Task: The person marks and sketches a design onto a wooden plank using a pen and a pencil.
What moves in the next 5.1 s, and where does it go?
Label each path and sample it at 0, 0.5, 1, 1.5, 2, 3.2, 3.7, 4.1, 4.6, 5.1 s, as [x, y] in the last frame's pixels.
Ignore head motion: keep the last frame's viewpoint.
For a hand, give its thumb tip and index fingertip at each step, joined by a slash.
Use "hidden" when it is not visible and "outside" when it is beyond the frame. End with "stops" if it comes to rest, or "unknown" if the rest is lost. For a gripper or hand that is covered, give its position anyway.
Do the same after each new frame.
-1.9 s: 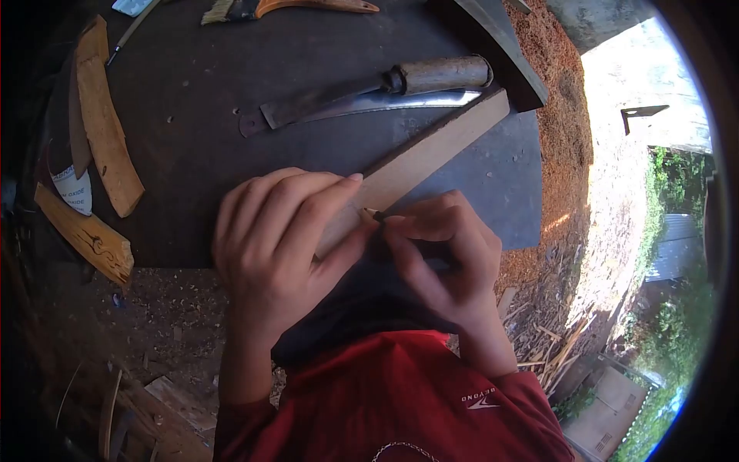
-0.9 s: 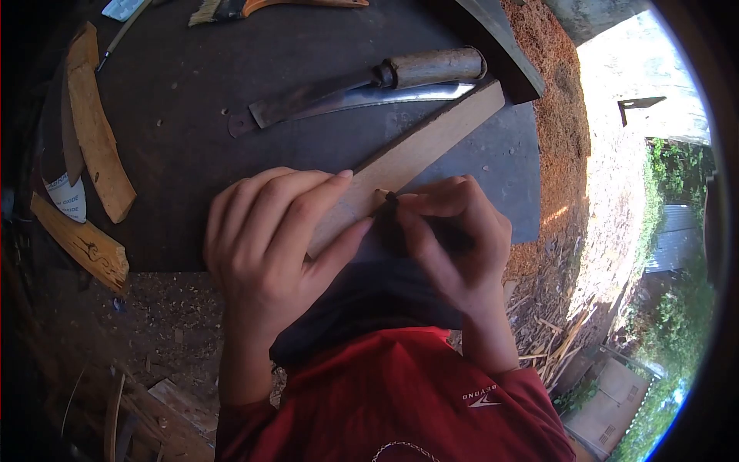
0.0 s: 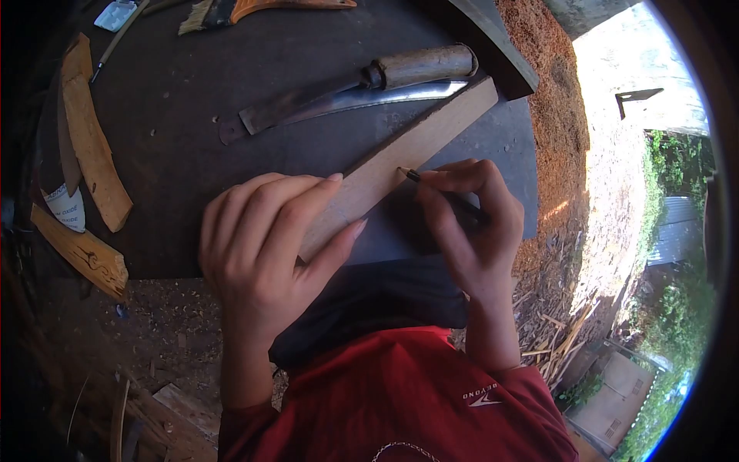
flat light wooden plank: [389, 169] [389, 167] [390, 166] [392, 165] [398, 163] hidden [406, 159] [406, 159] [407, 158] [413, 198]
black pencil: [445, 194] [457, 186] [467, 174] [477, 167] [485, 162] [504, 143] [503, 148] [501, 147] [505, 139] [547, 190]
right hand: [422, 195]/[431, 185] [440, 182]/[450, 176] [451, 172]/[461, 165] [462, 163]/[465, 158] [470, 156]/[477, 150] [491, 138]/[493, 132] [488, 144]/[493, 138] [485, 143]/[491, 136] [492, 134]/[495, 129] [531, 182]/[535, 171]

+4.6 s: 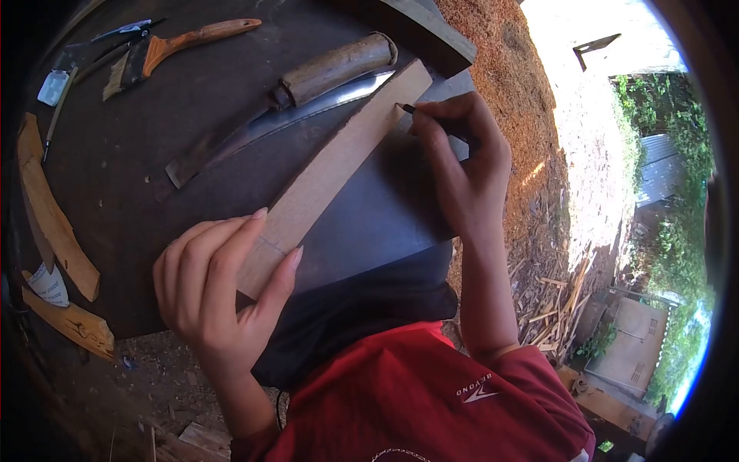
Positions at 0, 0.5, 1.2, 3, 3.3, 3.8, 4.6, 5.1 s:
flat light wooden plank: [327, 174] [338, 217] [359, 203] hidden [369, 201] stops
black pencil: [440, 124] [498, 170] [455, 245] [462, 226] [465, 223] [468, 222] stops
left hand: [287, 250]/[255, 217] [243, 283]/[227, 235] [348, 226]/[356, 182] unknown
right hand: [424, 121]/[427, 115] [478, 164]/[480, 151] [421, 236]/[443, 234] [430, 215]/[451, 214] [437, 211]/[457, 212] [441, 209]/[460, 212] [446, 205]/[465, 207] [445, 208]/[466, 209]

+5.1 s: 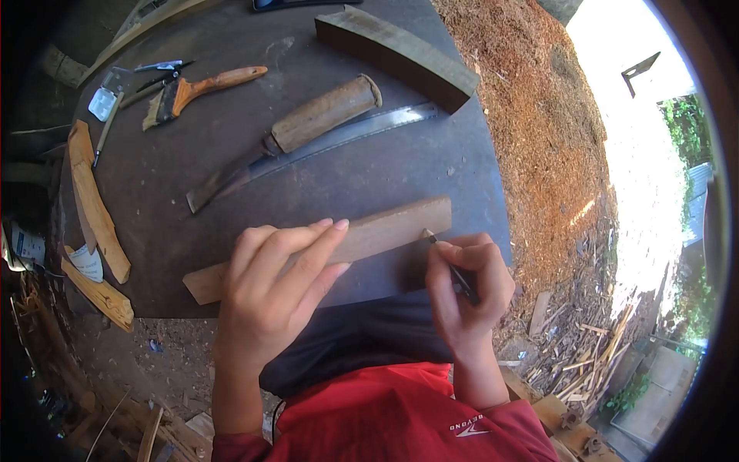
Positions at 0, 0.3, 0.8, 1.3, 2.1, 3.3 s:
black pencil: [453, 269] [454, 267] [480, 256] [478, 234] [489, 242] [465, 243]
left hand: [333, 269]/[341, 226] [333, 269]/[342, 225] [332, 267]/[340, 224] [333, 265]/[339, 220] [377, 247]/[379, 201] [380, 247]/[389, 206]
right hand: [429, 254]/[447, 258] [429, 255]/[446, 259] [453, 246]/[477, 233] [448, 225]/[459, 213] [451, 232]/[464, 224] [431, 233]/[442, 230]

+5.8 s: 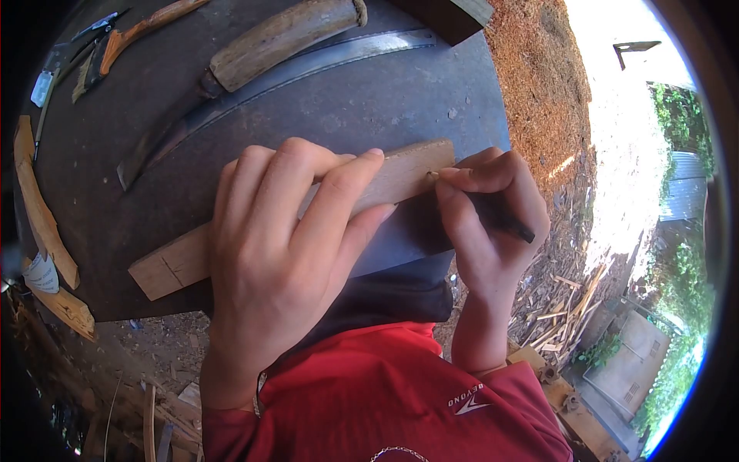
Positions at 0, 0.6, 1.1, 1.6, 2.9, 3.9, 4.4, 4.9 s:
flat light wooden plank: hidden [299, 202] [300, 217] [274, 214] [319, 170] [250, 158] stops
black pencil: [487, 210] [538, 214] [532, 197] [489, 178] [554, 181] [554, 181] [547, 180] [560, 187]
right hand: [441, 189]/[456, 187] [507, 183]/[521, 183] [502, 174]/[512, 164] [449, 178]/[450, 174] [558, 174]/[541, 147] [560, 169]/[554, 122] [574, 184]/[579, 145] [568, 177]/[552, 145]

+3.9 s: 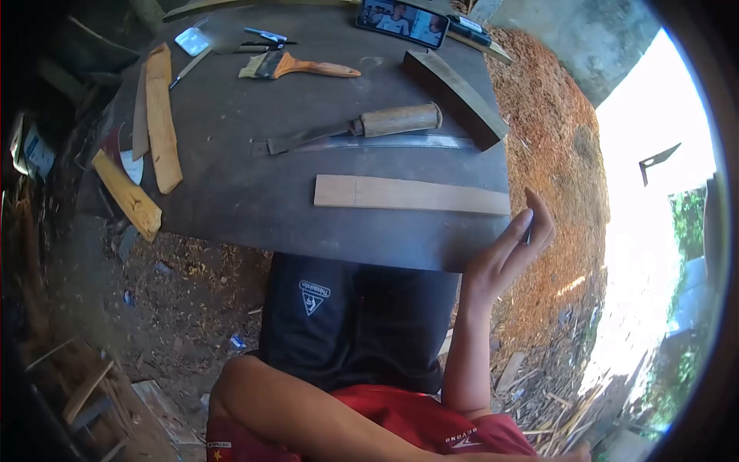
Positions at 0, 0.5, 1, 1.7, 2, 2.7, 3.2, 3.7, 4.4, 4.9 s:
flat light wooden plank: [413, 195] [413, 195] [413, 195] [413, 195] [413, 195] [413, 195] [413, 195] [341, 186] [347, 191] [352, 190]
black pencil: [530, 229] [528, 232] [535, 234] [522, 220] [525, 223] [513, 230] [467, 161] [467, 161] [467, 161] hidden
left hand: outside outside [422, 261]/[434, 230] [498, 338]/[509, 302] [586, 448]/outside [408, 308]/[397, 307] [260, 220]/[253, 222] [255, 182]/[250, 161] [266, 179]/[261, 145] [267, 182]/[262, 151]
right hand: [529, 212]/[529, 191] [539, 224]/[544, 205] [534, 218]/[527, 204] [508, 208]/[510, 199] [508, 211]/[507, 200] [493, 213]/[490, 199] [465, 202]/[473, 165] [446, 202]/[450, 184] [436, 198]/[440, 174] [391, 134]/[382, 95]

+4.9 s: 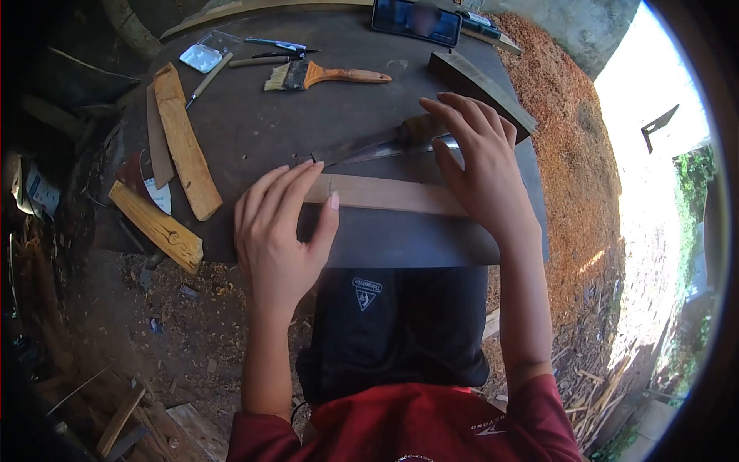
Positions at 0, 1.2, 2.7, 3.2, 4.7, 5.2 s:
large chisel with thick wooden handle: [401, 135] [433, 131] [405, 130] stops
slim carving tool with wooden handle: [208, 79] [208, 79] [472, 102] [483, 247] [572, 358] [584, 364]
left hand: [327, 198]/[316, 166] [431, 118]/[431, 96] [453, 137]/[450, 98] [497, 272]/[519, 265] outside/[573, 359] outside/[580, 378]
right hand: [444, 140]/[433, 102] [474, 117]/[474, 98] [512, 109]/[529, 91] [499, 112]/[517, 97] stops

